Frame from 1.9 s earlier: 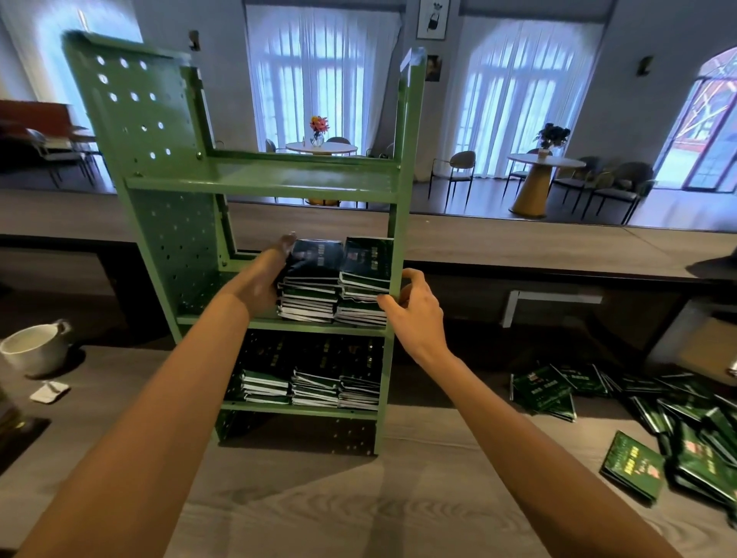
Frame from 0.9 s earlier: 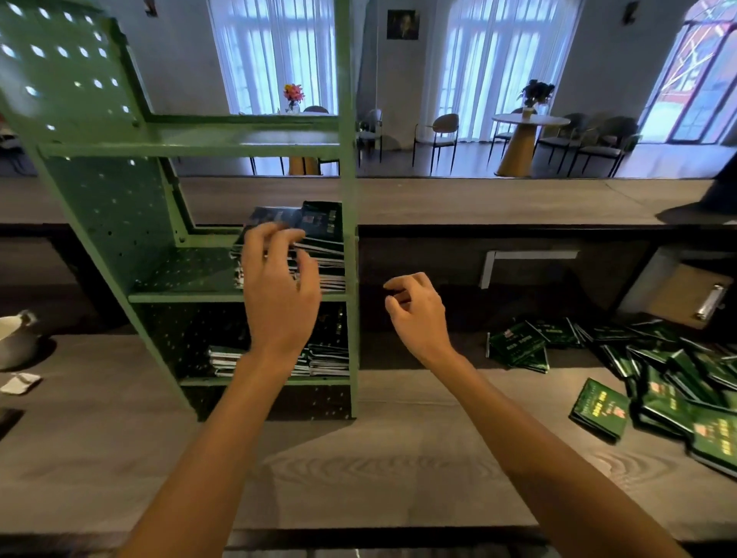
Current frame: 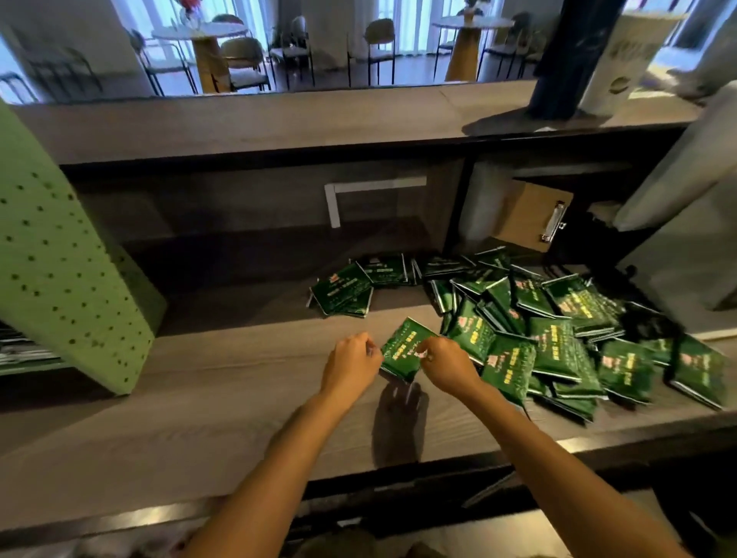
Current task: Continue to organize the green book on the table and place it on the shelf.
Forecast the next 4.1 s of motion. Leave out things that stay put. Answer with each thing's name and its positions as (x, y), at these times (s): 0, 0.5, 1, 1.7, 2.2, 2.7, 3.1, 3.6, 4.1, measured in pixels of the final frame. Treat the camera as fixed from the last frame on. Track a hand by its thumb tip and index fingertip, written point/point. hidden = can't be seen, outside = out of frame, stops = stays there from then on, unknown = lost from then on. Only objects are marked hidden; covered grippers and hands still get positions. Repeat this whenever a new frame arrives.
bundle of green booklets: (407, 349) (389, 344) (366, 336) (392, 307) (390, 306) (394, 302) (375, 309) (393, 300) (394, 299)
green booklet: (340, 286) (340, 286) (340, 286) (347, 285) (345, 314) (334, 301) (370, 304) hidden hidden
left hand: (372, 346)/(371, 346) (396, 367)/(367, 337) (361, 347)/(353, 311) (348, 311)/(337, 286) (342, 318)/(317, 300) (320, 301)/(323, 303) (363, 312)/(349, 297) (350, 316)/(346, 298) (341, 310)/(335, 294)
right hand: (427, 358)/(420, 350) (411, 346)/(397, 336) (382, 333)/(367, 306) (395, 309)/(404, 298) (391, 309)/(395, 303) (399, 307)/(399, 292) (376, 301)/(374, 301) (397, 300)/(407, 289) (397, 298)/(410, 287)

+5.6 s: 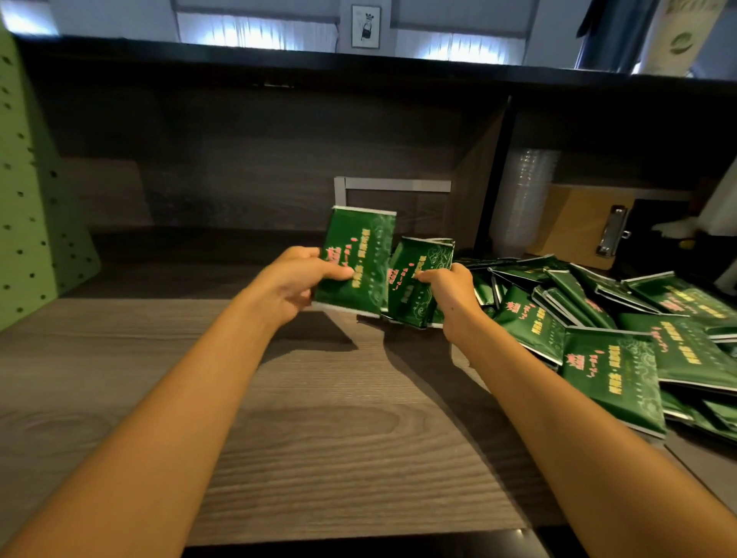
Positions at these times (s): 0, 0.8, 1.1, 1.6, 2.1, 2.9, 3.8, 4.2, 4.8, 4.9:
bundle of green booklets: (417, 282) (377, 283) (369, 286) (374, 285) (359, 291) (350, 292) (367, 297) (372, 302) (345, 295) (348, 296)
green booklet: (531, 326) (531, 326) (531, 326) (531, 326) (510, 306) (435, 321) (372, 286) hidden hidden hidden
green booklet: hidden hidden hidden hidden (530, 337) (530, 337) (530, 337) (494, 344) (405, 327) (408, 330)
left hand: (353, 275)/(354, 264) (376, 307)/(369, 250) (354, 305)/(358, 261) (370, 282)/(366, 275) (359, 285)/(362, 283) (351, 287)/(353, 285) (375, 270)/(375, 284) (379, 285)/(370, 289) (350, 278)/(333, 281) (353, 279)/(335, 281)
right hand: (414, 270)/(439, 263) (393, 278)/(378, 258) (396, 290)/(378, 255) (444, 280)/(462, 264) (443, 318)/(446, 294) (403, 314)/(451, 276) (388, 287)/(387, 281) (462, 330)/(468, 321) (391, 311)/(425, 290) (385, 324)/(411, 284)

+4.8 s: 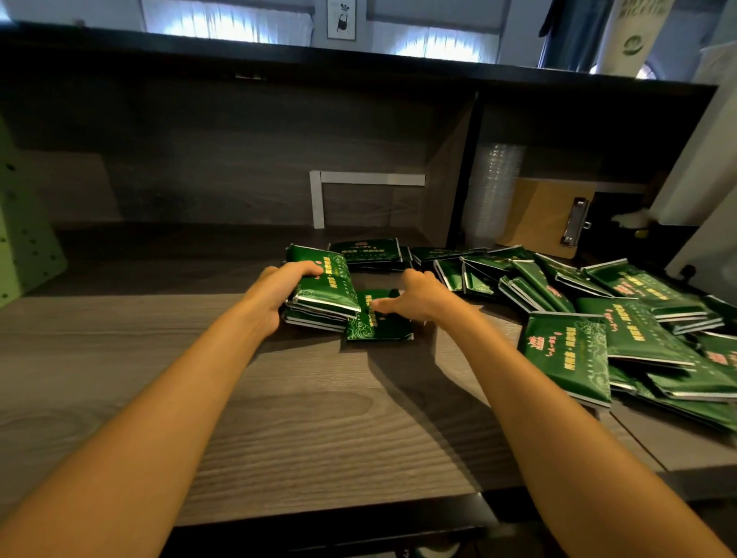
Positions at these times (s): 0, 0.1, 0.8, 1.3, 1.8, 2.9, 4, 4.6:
bundle of green booklets: (321, 288) (324, 288) (318, 281) (315, 279) (324, 269) (298, 274) (295, 279) (289, 276)
green booklet: (379, 316) (382, 318) (392, 284) (378, 243) (326, 250) hidden hidden hidden
green booklet: (366, 251) (366, 251) (366, 251) (366, 251) (366, 251) (346, 253) (351, 253) (348, 258)
left hand: (325, 271)/(309, 274) (328, 271)/(311, 274) (319, 268)/(310, 267) (314, 263)/(293, 265) (316, 225)/(307, 251) (300, 256)/(284, 262) (294, 259)/(298, 266) (287, 253)/(280, 254)
right hand: (366, 302)/(399, 281) (361, 314)/(385, 276) (401, 260)/(404, 268) (397, 273)/(401, 259) (353, 279)/(351, 287) (372, 263)/(361, 246) (379, 270)/(364, 246) (347, 272)/(362, 251)

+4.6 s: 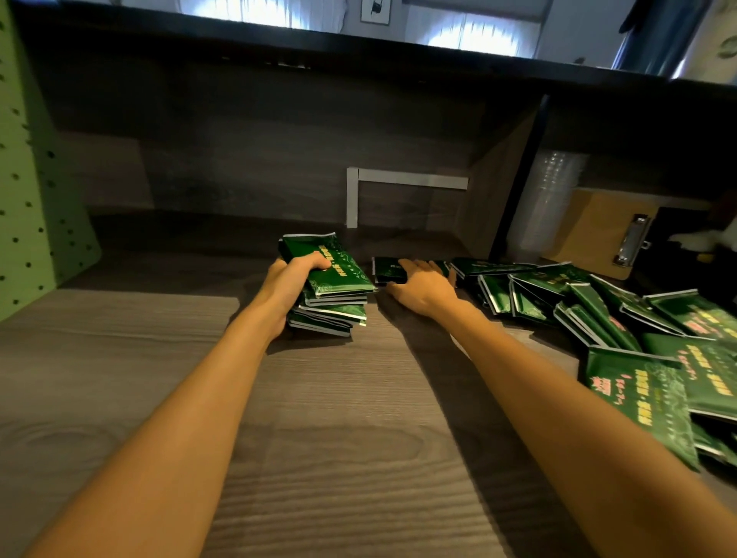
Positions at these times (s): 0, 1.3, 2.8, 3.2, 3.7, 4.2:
bundle of green booklets: (328, 284) (354, 298) (401, 318) (396, 316) (394, 312) (378, 301)
green booklet: (393, 270) (446, 306) (427, 342) hidden hidden hidden
left hand: (328, 261)/(319, 260) (361, 281)/(352, 274) (439, 305)/(339, 208) (431, 301)/(371, 202) (420, 292)/(370, 206) (394, 281)/(360, 259)
right hand: (385, 281)/(401, 258) (447, 294)/(456, 300) (413, 338)/(392, 267) (397, 348)/(393, 263) (388, 354)/(391, 273) (385, 343)/(390, 289)

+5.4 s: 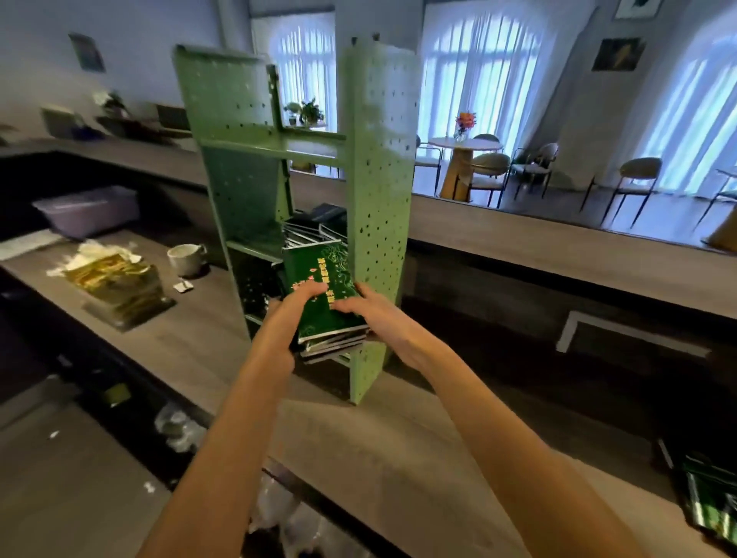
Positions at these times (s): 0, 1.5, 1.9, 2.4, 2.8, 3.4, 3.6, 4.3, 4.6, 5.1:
bundle of green booklets: (325, 299) (282, 222) (273, 218) (280, 219) (282, 219) (268, 217) (268, 217) hidden hidden hidden
green booklet: outside outside outside outside outside outside outside outside outside (658, 554)
left hand: (329, 284)/(318, 292) (286, 195)/(286, 218) (270, 187)/(277, 201) (275, 246)/(279, 199) (278, 246)/(279, 198) (319, 284)/(327, 280) (411, 352)/(416, 347) outside outside outside
right hand: (331, 302)/(335, 287) (289, 255)/(293, 259) (288, 254)/(291, 257) (287, 255)/(290, 257) (289, 256)/(294, 258) (363, 318)/(367, 314) (457, 382)/(459, 381) outside outside outside

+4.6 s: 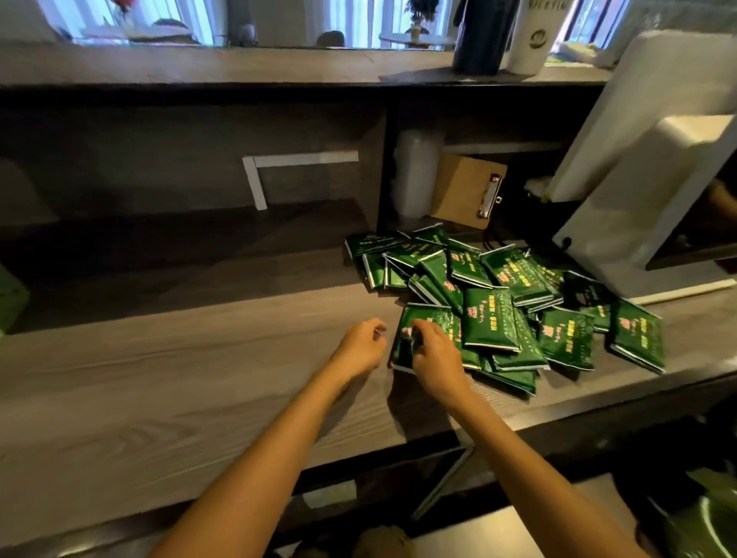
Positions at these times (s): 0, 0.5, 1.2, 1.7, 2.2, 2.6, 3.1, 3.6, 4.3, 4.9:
green booklet: (421, 335) (363, 322) (383, 285) (335, 288) (326, 281) (350, 286) (354, 288) (346, 286) (344, 290) (342, 291)
green booklet: (489, 318) (489, 318) (467, 305) (383, 311) (387, 286) (348, 304) hidden hidden hidden hidden
green booklet: (441, 280) (441, 280) (441, 280) (441, 280) (441, 280) (441, 280) (438, 274) (373, 278) (350, 297) (344, 297)
left hand: (380, 337)/(385, 327) (360, 336)/(362, 329) (378, 302)/(371, 290) (325, 305)/(316, 292) (312, 300)/(312, 285) (349, 294)/(338, 288) (349, 303)/(336, 296) (342, 301)/(329, 298) (327, 289)/(330, 290) (339, 299)/(326, 291)
right hand: (422, 354)/(413, 319) (383, 341)/(360, 324) (446, 315)/(458, 292) (375, 318)/(401, 283) (397, 287)/(408, 275) (370, 306)/(365, 293) (433, 307)/(449, 283) (401, 297)/(394, 298) (357, 319)/(373, 283) (416, 301)/(433, 268)

